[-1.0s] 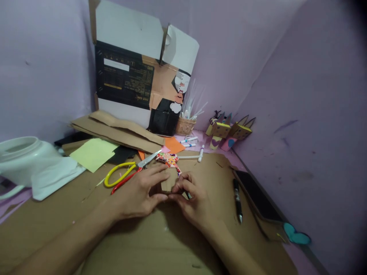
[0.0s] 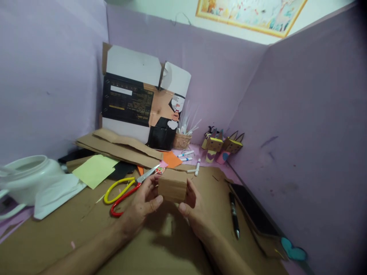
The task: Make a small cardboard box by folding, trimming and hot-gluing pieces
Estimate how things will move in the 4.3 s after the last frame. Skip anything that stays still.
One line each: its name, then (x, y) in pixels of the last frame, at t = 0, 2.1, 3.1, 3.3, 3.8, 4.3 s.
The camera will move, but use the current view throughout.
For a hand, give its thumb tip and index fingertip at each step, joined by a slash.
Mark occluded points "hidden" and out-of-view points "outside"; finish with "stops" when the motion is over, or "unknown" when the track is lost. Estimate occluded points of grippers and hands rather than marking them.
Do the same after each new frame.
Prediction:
small brown cardboard box: (173, 186) (194, 182) (190, 183) stops
scissors with red and yellow handles: (130, 189) (156, 196) (157, 201) (157, 201) (156, 201) (157, 198)
left hand: (166, 194)/(164, 179) (149, 202)/(164, 182) (150, 202)/(164, 191) (150, 205)/(161, 202) (150, 203)/(158, 204) (150, 198)/(160, 194)
right hand: (181, 207)/(179, 174) (193, 188)/(201, 167) (185, 194)/(197, 172) (186, 194)/(197, 172) (185, 193)/(197, 172) (181, 195)/(194, 173)

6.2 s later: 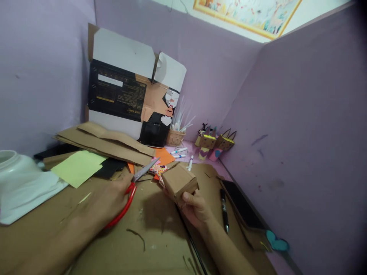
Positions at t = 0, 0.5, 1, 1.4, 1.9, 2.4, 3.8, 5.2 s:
small brown cardboard box: (179, 183) (175, 187) (165, 195) (162, 202) (172, 189) (183, 190) (166, 198) (164, 200)
scissors with red and yellow handles: (131, 186) (123, 186) (112, 187) (112, 187) (115, 183) hidden (139, 197) (140, 190)
right hand: (184, 195)/(180, 168) (182, 204)/(180, 170) (165, 207)/(173, 171) (171, 200)/(164, 182) (179, 183)/(171, 181) (192, 183)/(177, 178) (158, 209)/(166, 176) (165, 205)/(165, 179)

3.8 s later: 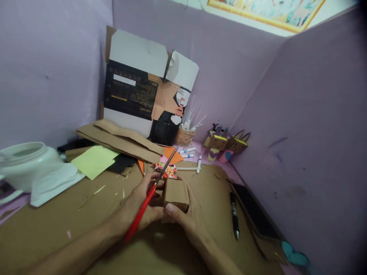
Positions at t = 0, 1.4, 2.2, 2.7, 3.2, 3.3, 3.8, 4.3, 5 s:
small brown cardboard box: (176, 196) (174, 198) (176, 195) (177, 190) (174, 194) (173, 194) (183, 187) (172, 195) (178, 198)
scissors with red and yellow handles: (151, 192) (151, 186) (151, 186) (145, 185) (149, 191) (148, 190) (145, 186) (143, 187) (150, 196)
left hand: (172, 209)/(164, 177) (170, 202)/(163, 179) (173, 206)/(165, 180) (165, 191)/(156, 177) (169, 202)/(160, 181) (169, 198)/(161, 179) (149, 183)/(156, 173) (160, 184)/(156, 175) (159, 188)/(164, 182)
right hand: (168, 206)/(176, 175) (176, 202)/(175, 177) (181, 196)/(176, 176) (192, 176)/(169, 179) (179, 189)/(171, 180) (176, 195)/(170, 180) (182, 188)/(188, 175) (171, 197)/(177, 179) (180, 198)/(180, 177)

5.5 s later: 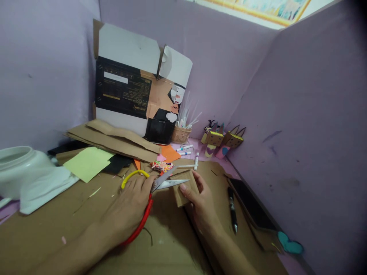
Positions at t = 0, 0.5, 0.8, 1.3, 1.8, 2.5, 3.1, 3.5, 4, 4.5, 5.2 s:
small brown cardboard box: (185, 189) (184, 189) (183, 190) (183, 190) (182, 190) (181, 192) (181, 192) (181, 193) (177, 195) (176, 195) (179, 190)
scissors with red and yellow handles: (149, 192) (148, 192) (148, 192) (149, 192) (148, 192) (148, 194) (147, 194) (147, 195) (150, 195) (149, 196) (135, 181)
left hand: (143, 193)/(158, 177) (143, 190)/(157, 177) (142, 189)/(154, 176) (141, 193)/(153, 185) (142, 189)/(153, 179) (138, 194)/(150, 189) (140, 195)/(150, 194) (140, 197)/(150, 195) (141, 193)/(150, 191) (140, 196)/(150, 196) (134, 181)/(135, 174)
right hand: (182, 185)/(187, 171) (180, 188)/(189, 171) (180, 187)/(187, 171) (180, 186)/(182, 174) (177, 188)/(189, 171) (175, 191)/(188, 172) (175, 190)/(187, 173) (176, 190)/(187, 173) (172, 195)/(183, 175) (171, 194)/(183, 176) (181, 187)/(181, 173)

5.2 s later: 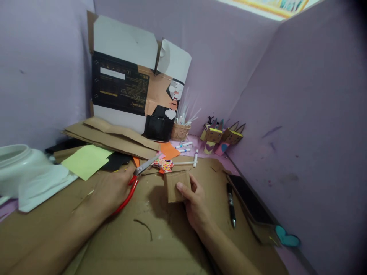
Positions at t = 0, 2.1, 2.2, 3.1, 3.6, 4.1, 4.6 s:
small brown cardboard box: (178, 186) (172, 179) (176, 179) (163, 189) (166, 190) (179, 180) (188, 179)
scissors with red and yellow handles: (134, 178) (147, 186) (152, 191) (150, 182) (149, 178) (146, 182) (148, 187)
left hand: (133, 178)/(134, 172) (161, 182)/(163, 177) (165, 191)/(166, 185) unknown
right hand: (179, 183)/(180, 169) (153, 209)/(181, 167) unknown

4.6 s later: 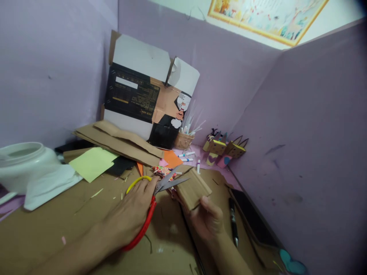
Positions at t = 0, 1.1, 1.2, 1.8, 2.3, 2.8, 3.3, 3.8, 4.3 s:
small brown cardboard box: (193, 189) (188, 192) (188, 192) (188, 191) (186, 193) (186, 193) (185, 193) (185, 193) (190, 188)
left hand: (146, 200)/(159, 179) (140, 195)/(156, 180) (139, 195)/(155, 180) (139, 197)/(153, 184) (137, 193)/(152, 181) (139, 197)/(151, 193) (138, 195)/(150, 191) (139, 198)/(147, 195) (142, 194)/(150, 190)
right hand: (202, 196)/(193, 171) (194, 204)/(190, 175) (194, 205)/(190, 175) (193, 206)/(192, 174) (189, 209)/(191, 176) (189, 207)/(191, 176) (188, 208)/(191, 176) (187, 209)/(191, 177) (191, 202)/(198, 174)

